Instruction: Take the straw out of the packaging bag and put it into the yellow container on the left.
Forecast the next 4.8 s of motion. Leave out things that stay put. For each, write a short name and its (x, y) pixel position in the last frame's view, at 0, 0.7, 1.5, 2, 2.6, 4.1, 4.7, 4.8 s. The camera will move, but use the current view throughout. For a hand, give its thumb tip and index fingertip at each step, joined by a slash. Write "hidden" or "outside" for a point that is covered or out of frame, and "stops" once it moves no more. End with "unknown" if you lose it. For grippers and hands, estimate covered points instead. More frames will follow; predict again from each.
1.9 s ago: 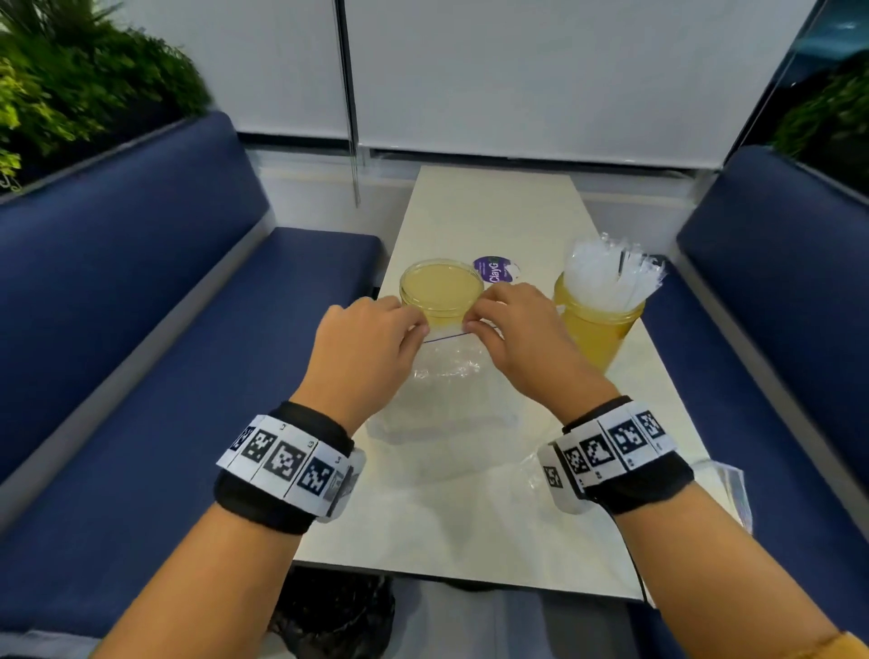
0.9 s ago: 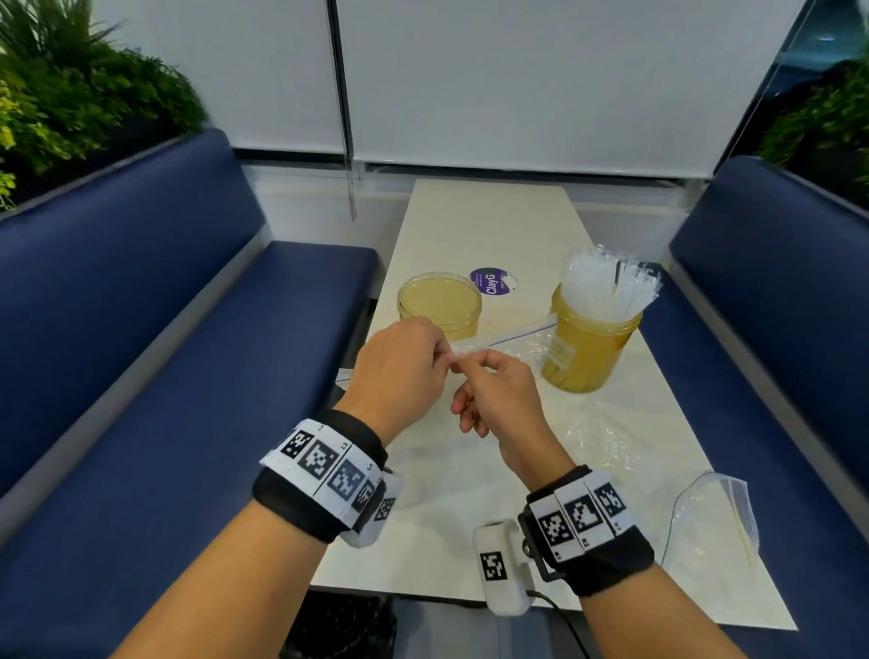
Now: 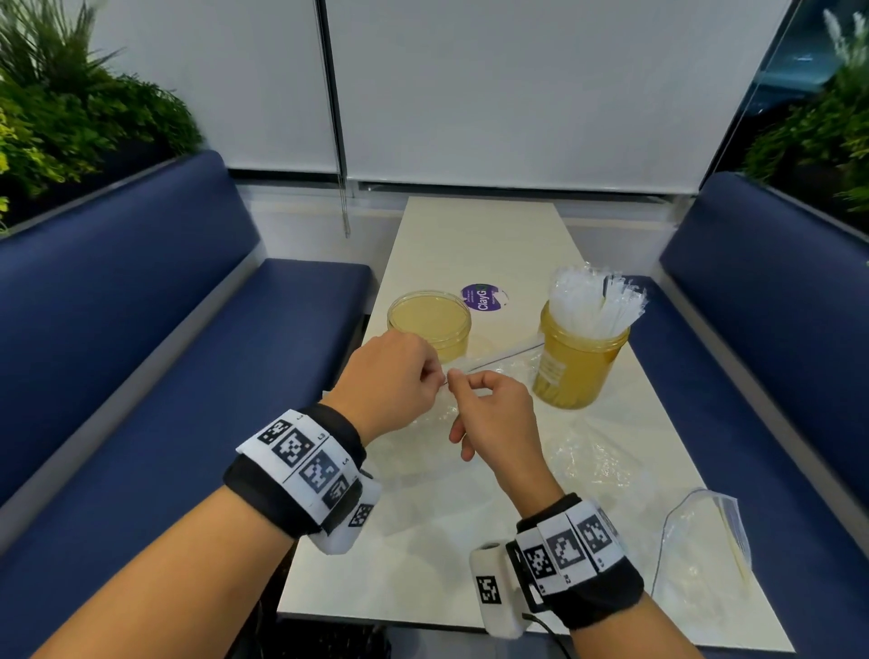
clear zip bag: (443, 414) (460, 433) (457, 453) (455, 439) (469, 436) (435, 454) (429, 427) (427, 428)
bunch of clear wrapped straws: hidden hidden hidden hidden hidden (392, 362) (425, 179) (423, 225)
left hand: (442, 366)/(437, 380) (469, 383)/(443, 400) (444, 385)/(423, 404) (417, 375)/(430, 380) (401, 386)/(431, 349) (404, 356)/(416, 359) (395, 391)/(380, 369) (383, 393)/(372, 370)
right hand: (454, 363)/(451, 387) (476, 366)/(478, 394) (486, 393)/(500, 416) (513, 381)/(518, 391) (531, 360)/(537, 354) (343, 338)/(394, 342) (404, 141)/(440, 167) (402, 186)/(438, 208)

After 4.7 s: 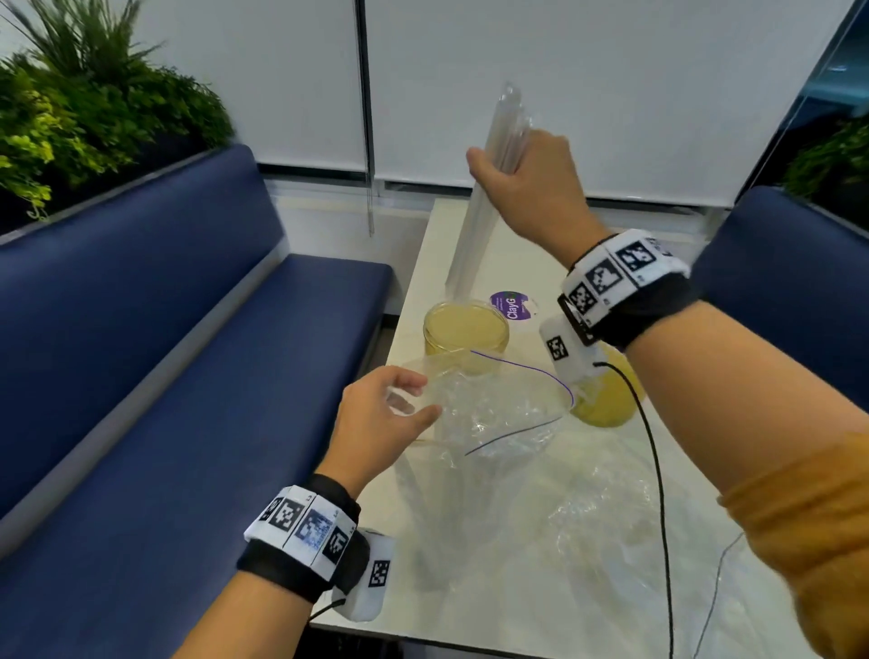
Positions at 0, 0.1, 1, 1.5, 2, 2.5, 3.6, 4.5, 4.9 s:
clear zip bag: (475, 446) (473, 446) (447, 452) (452, 480) (459, 480) (459, 472) (453, 437) (424, 435) (440, 439)
bunch of clear wrapped straws: (486, 190) (475, 236) (466, 288) (460, 319) (460, 319) hidden hidden hidden hidden
bunch of clear wrapped straws: hidden hidden hidden hidden (416, 423) (412, 387) (433, 250) (467, 323) (454, 321)
left hand: (442, 406)/(426, 382) (429, 407)/(417, 383) (407, 402)/(395, 376) (380, 401)/(405, 371) (438, 423)/(416, 376) (456, 376)/(425, 391) (428, 403)/(402, 382) (395, 387)/(384, 374) (377, 382)/(401, 368)
right hand: (471, 152)/(509, 180) (459, 196)/(496, 221) (404, 333)/(425, 341) (392, 454)/(396, 397) (402, 388)/(401, 376) (364, 336)/(385, 329) (436, 148)/(472, 175) (461, 304)/(481, 306) (461, 257)/(485, 244)

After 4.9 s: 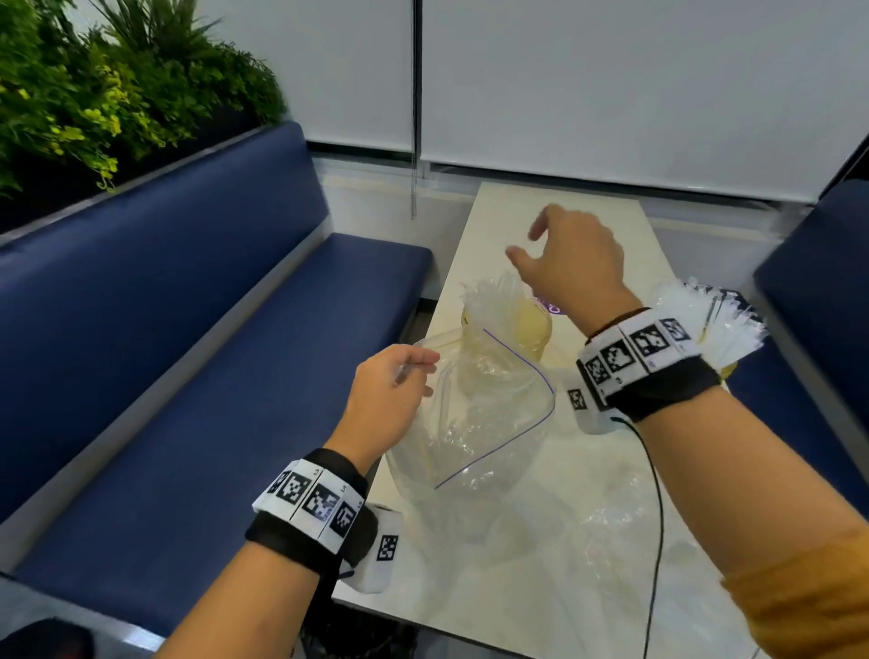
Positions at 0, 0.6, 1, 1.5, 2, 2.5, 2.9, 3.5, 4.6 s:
clear zip bag: (472, 435) (476, 483) (457, 489) (476, 472) (474, 479) (482, 476) (474, 455) (471, 439) (485, 463)
bunch of clear wrapped straws: hidden hidden (420, 441) (449, 405) (420, 375) (438, 289) (533, 225) (499, 310) hidden
left hand: (413, 371)/(437, 359) (422, 364)/(444, 342) (408, 374)/(429, 339) (485, 439)/(453, 370) (460, 368)/(449, 373) (476, 390)/(452, 380) (434, 388)/(422, 381) (414, 380)/(429, 359) (461, 398)/(463, 354)
right hand: (509, 247)/(535, 234) (433, 477)/(412, 418) (402, 457)/(408, 420) (415, 350)/(424, 333) (351, 326)/(402, 301) (408, 262)/(452, 273) (525, 181)/(548, 204) (493, 315)/(543, 272) (510, 423)/(510, 413)

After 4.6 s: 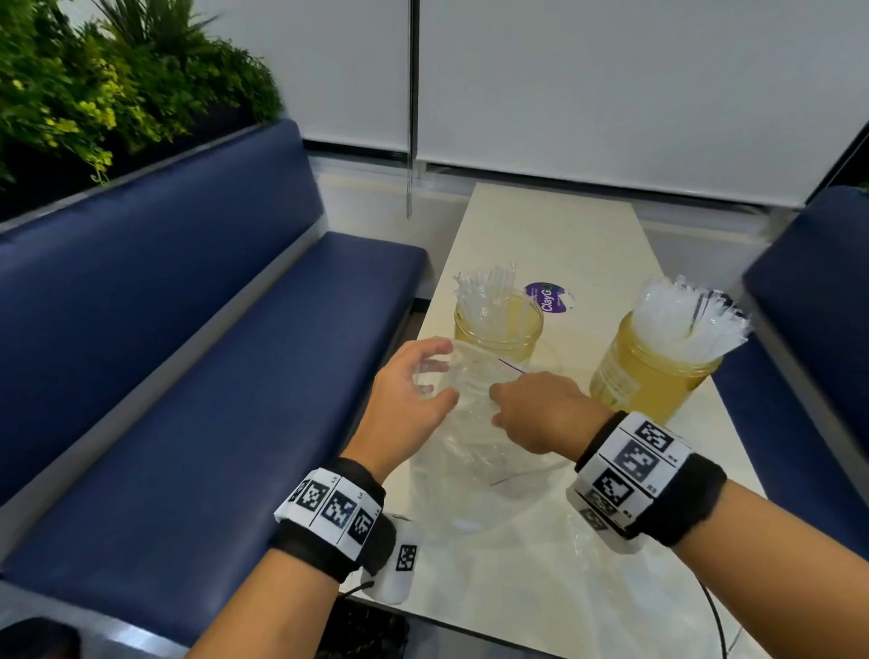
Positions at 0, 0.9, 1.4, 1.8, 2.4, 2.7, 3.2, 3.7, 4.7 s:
clear zip bag: (475, 451) (474, 451) (466, 459) (475, 452) (479, 440) (478, 437) (473, 433) stops
bunch of clear wrapped straws: hidden (424, 363) (415, 346) (426, 326) (540, 121) (557, 171) (506, 284) (504, 297) (499, 313)
left hand: (452, 388)/(455, 344) (462, 354)/(451, 345) (439, 356)/(444, 355) (462, 376)/(440, 365) (456, 374)/(436, 348) (449, 371)/(431, 348) (444, 369)/(430, 345) (443, 362)/(431, 341) (442, 363)/(436, 343)
right hand: (500, 413)/(501, 404) (373, 301)/(390, 284) (376, 340)/(407, 336) (397, 264)/(441, 276) outside/(620, 36) (559, 97)/(593, 122) (496, 253)/(519, 261) (489, 272)/(519, 280) (508, 277)/(505, 277)

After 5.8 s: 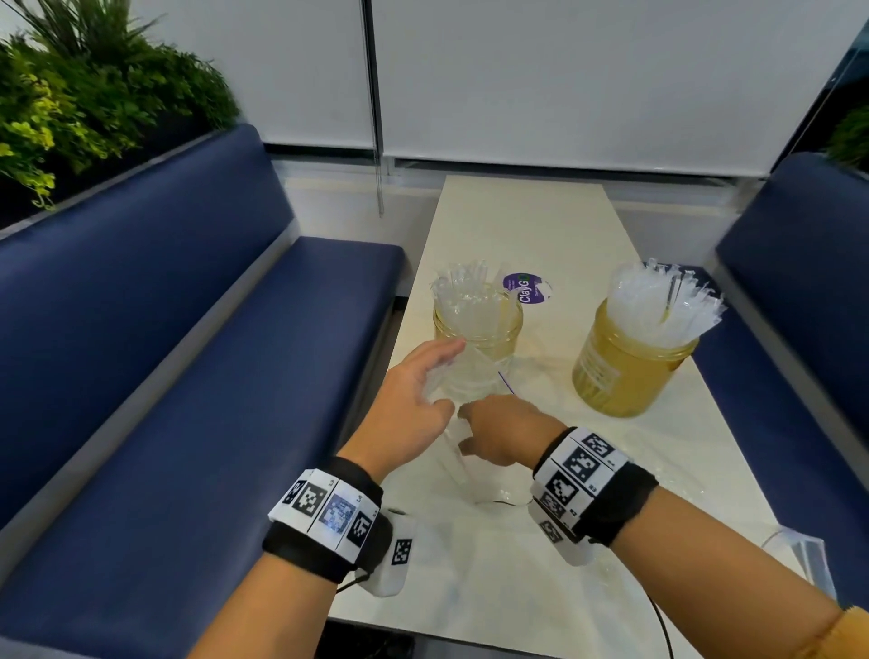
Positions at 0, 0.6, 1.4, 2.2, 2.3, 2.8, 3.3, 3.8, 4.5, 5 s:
clear zip bag: (468, 462) (464, 454) (466, 439) (469, 437) (466, 432) (468, 430) (473, 430) (478, 427) (473, 448) (472, 448)
bunch of clear wrapped straws: hidden (440, 377) (432, 302) (485, 241) (489, 221) (490, 234) (494, 291) (473, 310) hidden hidden
left hand: (439, 405)/(466, 342) (476, 387)/(446, 386) (461, 366)/(439, 365) (443, 360)/(431, 341) (438, 359)/(426, 339) (438, 356)/(430, 339) (441, 356)/(433, 339) (429, 376)/(442, 341) (427, 385)/(470, 317) (437, 396)/(463, 325)
right hand: (459, 446)/(467, 417) (442, 378)/(445, 349) (407, 260)/(448, 289) (479, 199)/(505, 214) (486, 179)/(504, 198) (477, 203)/(497, 209) (470, 287)/(503, 276) (465, 278)/(465, 265) (446, 439)/(461, 409) (475, 442)/(471, 433)

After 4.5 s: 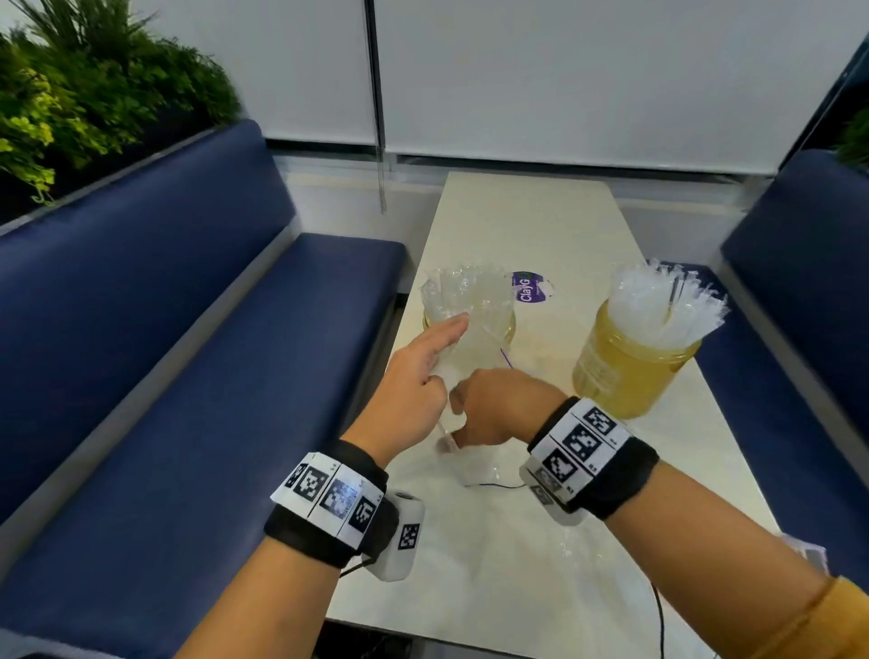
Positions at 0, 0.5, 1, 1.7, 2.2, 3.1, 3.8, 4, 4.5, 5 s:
clear zip bag: (468, 451) (468, 451) (467, 464) (465, 467) (464, 461) (480, 446) (477, 444) (473, 450) (483, 472) (443, 455)
bunch of clear wrapped straws: hidden hidden (456, 392) (434, 345) (504, 204) hidden hidden hidden hidden hidden
left hand: (423, 386)/(467, 318) (432, 397)/(460, 326) (500, 439)/(473, 349) (451, 363)/(452, 380) (462, 370)/(455, 352) (426, 380)/(463, 333) (441, 392)/(475, 339) (444, 395)/(476, 346) (497, 457)/(476, 359) (482, 398)/(467, 386)
right hand: (441, 441)/(458, 411) (472, 444)/(468, 434) (480, 382)/(463, 367) (406, 309)/(431, 341) (497, 153)/(511, 190) (476, 275)/(480, 254) (480, 453)/(476, 434) (492, 461)/(468, 420) (489, 432)/(480, 410) (444, 372)/(458, 373)

